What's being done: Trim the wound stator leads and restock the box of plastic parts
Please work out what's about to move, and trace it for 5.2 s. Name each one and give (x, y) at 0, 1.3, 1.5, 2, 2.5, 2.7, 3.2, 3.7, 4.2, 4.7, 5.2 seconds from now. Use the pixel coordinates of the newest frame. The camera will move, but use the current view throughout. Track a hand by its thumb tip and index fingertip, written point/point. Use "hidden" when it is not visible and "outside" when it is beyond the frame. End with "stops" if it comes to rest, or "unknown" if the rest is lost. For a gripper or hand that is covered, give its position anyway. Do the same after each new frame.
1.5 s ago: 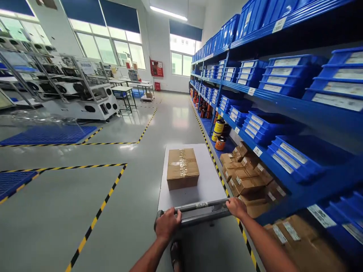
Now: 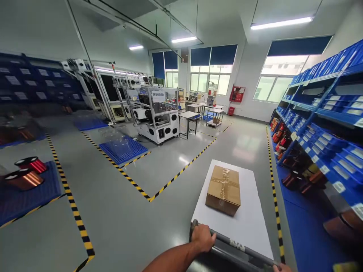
white platform cart with gray handle: (233, 215) (232, 134) (231, 131) (224, 122) (219, 117) (216, 115) (207, 112) (199, 108) (190, 106) (181, 104) (172, 102)
brown cardboard box: (223, 190) (226, 128) (226, 125) (219, 118) (214, 114) (212, 113) (203, 110) (196, 106) (186, 104) (178, 102) (168, 100)
left hand: (215, 233)/(206, 233) (228, 136)/(227, 139) (227, 132)/(226, 134) (223, 124)/(222, 126) (219, 118)/(219, 120) (217, 116)/(217, 118) (209, 113)/(209, 114) (199, 109)/(199, 110) (190, 107)/(190, 108) (180, 105)/(180, 106) (169, 103)/(169, 104)

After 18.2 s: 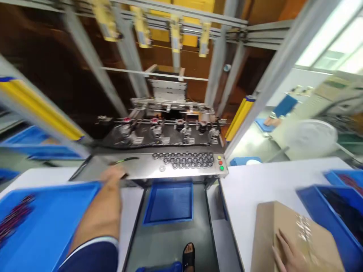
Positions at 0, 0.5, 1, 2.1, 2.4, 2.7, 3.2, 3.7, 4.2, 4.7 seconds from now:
brown cardboard box: (295, 240) outside (302, 266) (302, 266) (302, 266) (300, 264) (298, 258) (316, 267) (293, 257) (289, 255)
cutting pliers with green and black handles: (125, 161) (116, 154) (245, 197) (301, 234) (319, 246) outside outside outside outside outside
right hand: (274, 250)/(274, 231) (275, 248)/(274, 235) outside unknown

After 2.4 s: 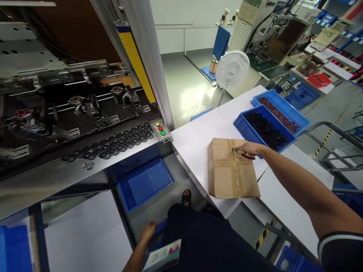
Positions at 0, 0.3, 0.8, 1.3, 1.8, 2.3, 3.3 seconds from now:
brown cardboard box: (233, 168) (232, 168) (230, 166) (235, 166) (228, 167) (224, 168) hidden
cutting pliers with green and black handles: (243, 153) (250, 202) (233, 222) (228, 209) (233, 207) (236, 215) (274, 155)
left hand: (168, 198)/(164, 199) (213, 171)/(214, 170) (243, 193)/(239, 188) (236, 180)/(228, 177) (212, 176)/(210, 168) (235, 167)/(233, 174) unknown
right hand: (236, 151)/(235, 152) (248, 201)/(243, 194) (244, 222)/(239, 213) (239, 212)/(234, 204) (244, 211)/(240, 205) (245, 213)/(241, 208) (279, 160)/(269, 158)

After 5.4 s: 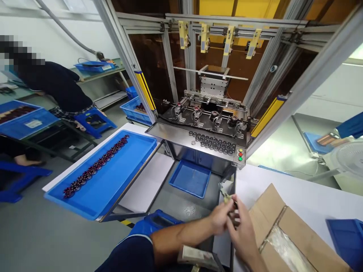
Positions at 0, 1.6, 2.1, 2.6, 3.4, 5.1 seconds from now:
brown cardboard box: (289, 240) outside outside outside stops
cutting pliers with green and black handles: (228, 198) (180, 139) stops
clear plastic liner bag: (286, 248) (286, 248) (286, 248) (286, 248) (298, 270) outside
left hand: (235, 200)/(238, 202) (272, 237)/(271, 230) outside outside (292, 241)/(288, 237) (304, 248)/(295, 246)
right hand: (229, 217)/(234, 198) outside outside (315, 230)/(318, 231) (300, 254)/(305, 257) outside

